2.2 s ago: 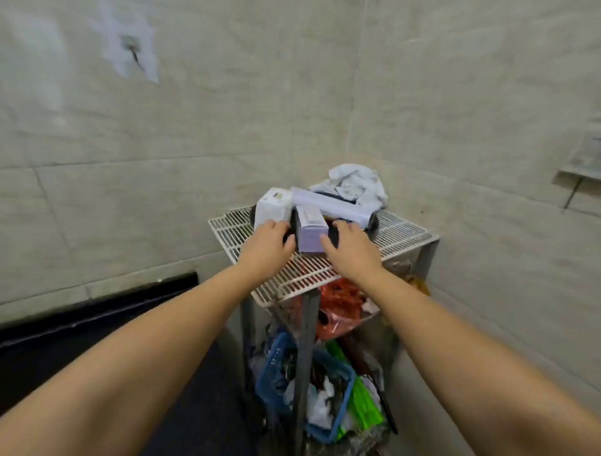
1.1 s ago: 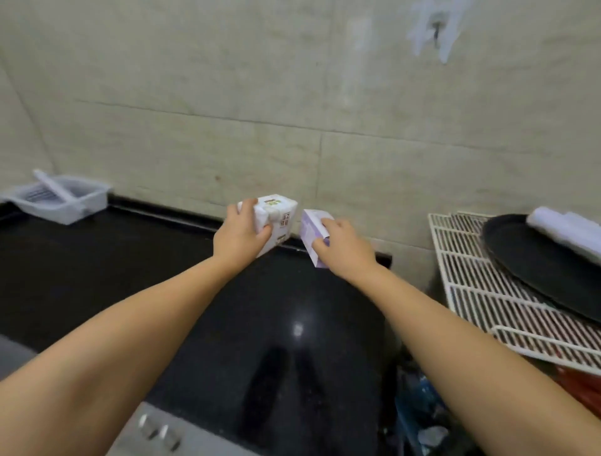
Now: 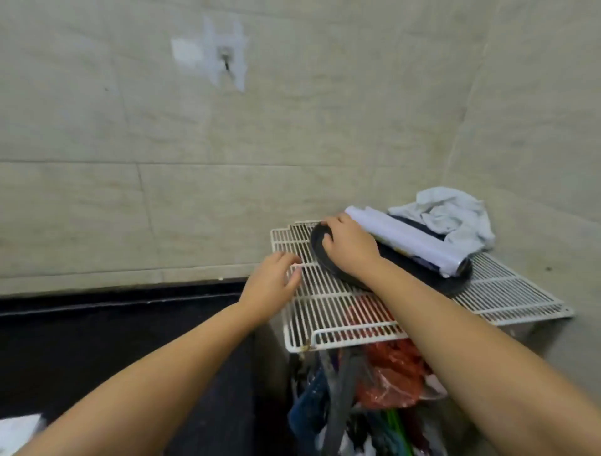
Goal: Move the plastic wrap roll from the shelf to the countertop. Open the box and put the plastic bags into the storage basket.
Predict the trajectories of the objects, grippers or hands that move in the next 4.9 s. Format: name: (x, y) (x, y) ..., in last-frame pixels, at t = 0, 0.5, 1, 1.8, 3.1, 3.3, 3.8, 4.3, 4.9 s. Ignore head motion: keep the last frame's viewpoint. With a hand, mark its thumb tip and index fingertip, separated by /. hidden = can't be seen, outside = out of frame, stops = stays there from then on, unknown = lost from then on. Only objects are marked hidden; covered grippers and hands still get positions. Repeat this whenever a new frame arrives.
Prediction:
purple and white cardboard box: (113, 424) (131, 401) (131, 401) (117, 443) hidden outside outside outside outside
thick plastic wrap roll: (407, 241) (397, 235) (384, 220) (141, 329) outside outside outside outside outside
printed paper wrapper: (407, 241) (394, 235) (381, 218) (139, 327) outside outside outside outside outside
left hand: (299, 268)/(299, 262) (358, 266)/(356, 268) (356, 269)/(355, 269) (146, 394)/(116, 389) outside outside outside outside outside
right hand: (326, 233)/(324, 224) (393, 251)/(400, 224) (366, 226)/(380, 221) (157, 327)/(186, 321) outside outside outside outside outside

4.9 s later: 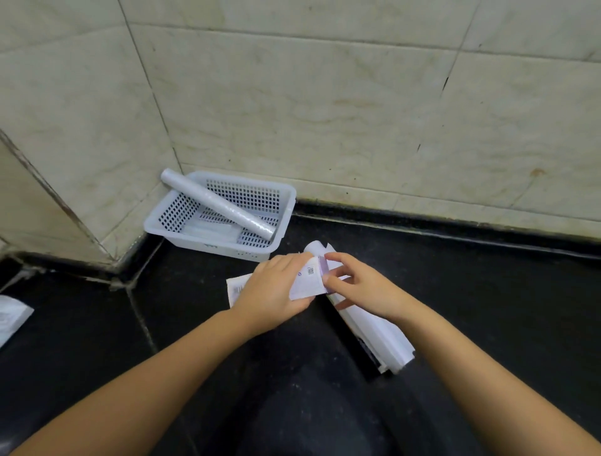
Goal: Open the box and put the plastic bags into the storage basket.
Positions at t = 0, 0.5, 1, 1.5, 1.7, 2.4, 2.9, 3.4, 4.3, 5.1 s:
purple and white cardboard box: (279, 285) (309, 270) (333, 271) (311, 239) (312, 239) (291, 242) (287, 244) (252, 264) (258, 337) (258, 337)
bundle of clear bags with blue stripe: hidden hidden hidden hidden hidden hidden (337, 235) (340, 223) (242, 235) (211, 232)
left hand: (316, 290)/(314, 256) (331, 289)/(334, 245) (342, 294)/(349, 241) (327, 259)/(322, 210) (324, 259)/(321, 210) (323, 255)/(321, 212) (316, 256)/(318, 220) (286, 269)/(273, 229) (227, 224)/(232, 215) (206, 255)/(195, 234)
right hand: (321, 275)/(320, 253) (364, 264)/(360, 242) (366, 238)/(358, 237) (368, 257)/(345, 238) (363, 255)/(339, 220) (332, 233)/(343, 207) (326, 240)/(318, 243) (372, 213)/(366, 214) (257, 232)/(253, 217) (229, 207)/(228, 203)

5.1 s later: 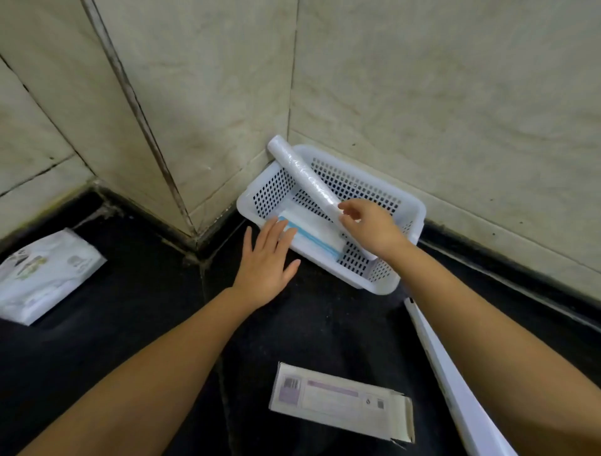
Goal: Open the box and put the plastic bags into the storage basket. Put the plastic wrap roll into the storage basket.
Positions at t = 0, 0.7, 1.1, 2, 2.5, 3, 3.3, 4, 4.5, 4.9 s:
white box-shaped tissue pack: hidden hidden hidden hidden outside outside outside (290, 350) (108, 334) (120, 369)
thick plastic wrap roll: (460, 386) (458, 376) (467, 268) (328, 210) stops
printed paper wrapper: (453, 387) (426, 386) (394, 340) stops
crumpled soft white tissue pack: (45, 275) (45, 275) (45, 275) (45, 275) (45, 275) (45, 275) (45, 275) (45, 275) (57, 270) (135, 314)
left hand: (296, 260)/(288, 230) (416, 366)/(413, 371) (393, 311)/(387, 307) (336, 258)/(325, 252) outside outside outside (207, 380)/(215, 352) (32, 314)/(16, 297) (72, 350)/(67, 344)
right hand: (342, 214)/(339, 204) (456, 392)/(477, 377) (465, 282)/(478, 264) (412, 244)/(419, 220) outside outside outside (301, 362)/(308, 290) (155, 361)/(123, 330) (147, 354)/(166, 282)

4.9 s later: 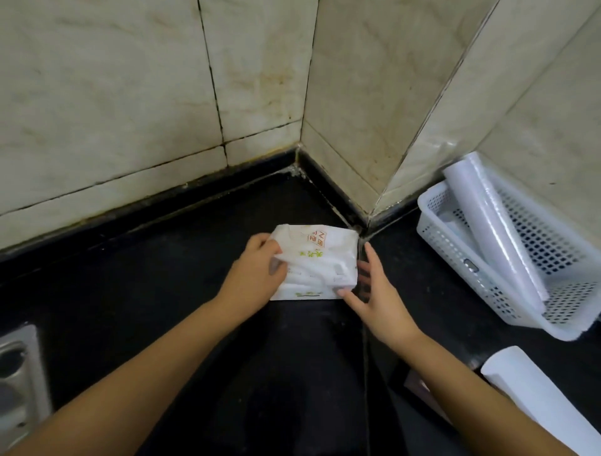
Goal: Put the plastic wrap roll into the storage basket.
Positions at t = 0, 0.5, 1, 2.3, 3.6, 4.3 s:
white box-shaped tissue pack: (310, 291) (299, 254) (273, 192) stops
thick plastic wrap roll: (493, 235) (493, 235) (493, 235) (493, 235) (493, 235) (505, 218)
bundle of clear bags with blue stripe: hidden hidden hidden (477, 255) (481, 243) (488, 250)
crumpled soft white tissue pack: (315, 256) (296, 225) (266, 160) stops
left hand: (285, 261)/(281, 256) (282, 246)/(268, 212) (259, 196)/(240, 183) (452, 239)/(454, 242) (460, 234)/(470, 224) (480, 198)/(481, 211)
right hand: (335, 290)/(362, 241) (326, 242)/(326, 223) (309, 192)/(307, 175) (464, 262)/(470, 262) (470, 246)/(470, 254) (501, 241)/(516, 220)

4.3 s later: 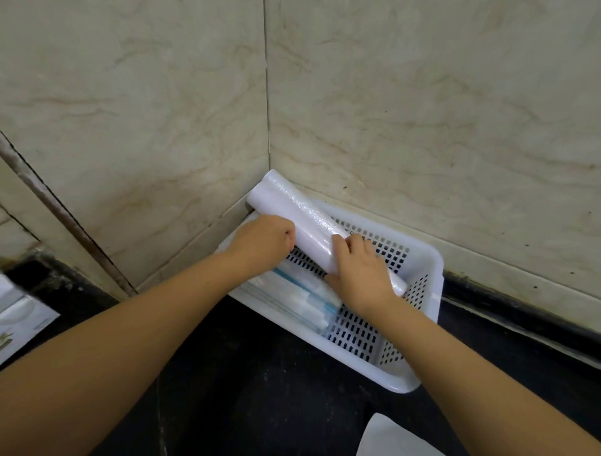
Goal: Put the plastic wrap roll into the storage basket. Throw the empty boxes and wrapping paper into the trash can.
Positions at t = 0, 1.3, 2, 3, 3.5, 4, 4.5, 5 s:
thick plastic wrap roll: (321, 241) (332, 235) (360, 279) (360, 279) (360, 279) hidden hidden hidden
thin shiny plastic wrap roll: (333, 230) (317, 253) (339, 325) (339, 325) (339, 325) hidden hidden hidden
left hand: (280, 233)/(288, 248) (306, 260)/(324, 246) outside outside unknown
right hand: (326, 271)/(332, 239) (346, 244)/(353, 226) outside/(462, 423) unknown

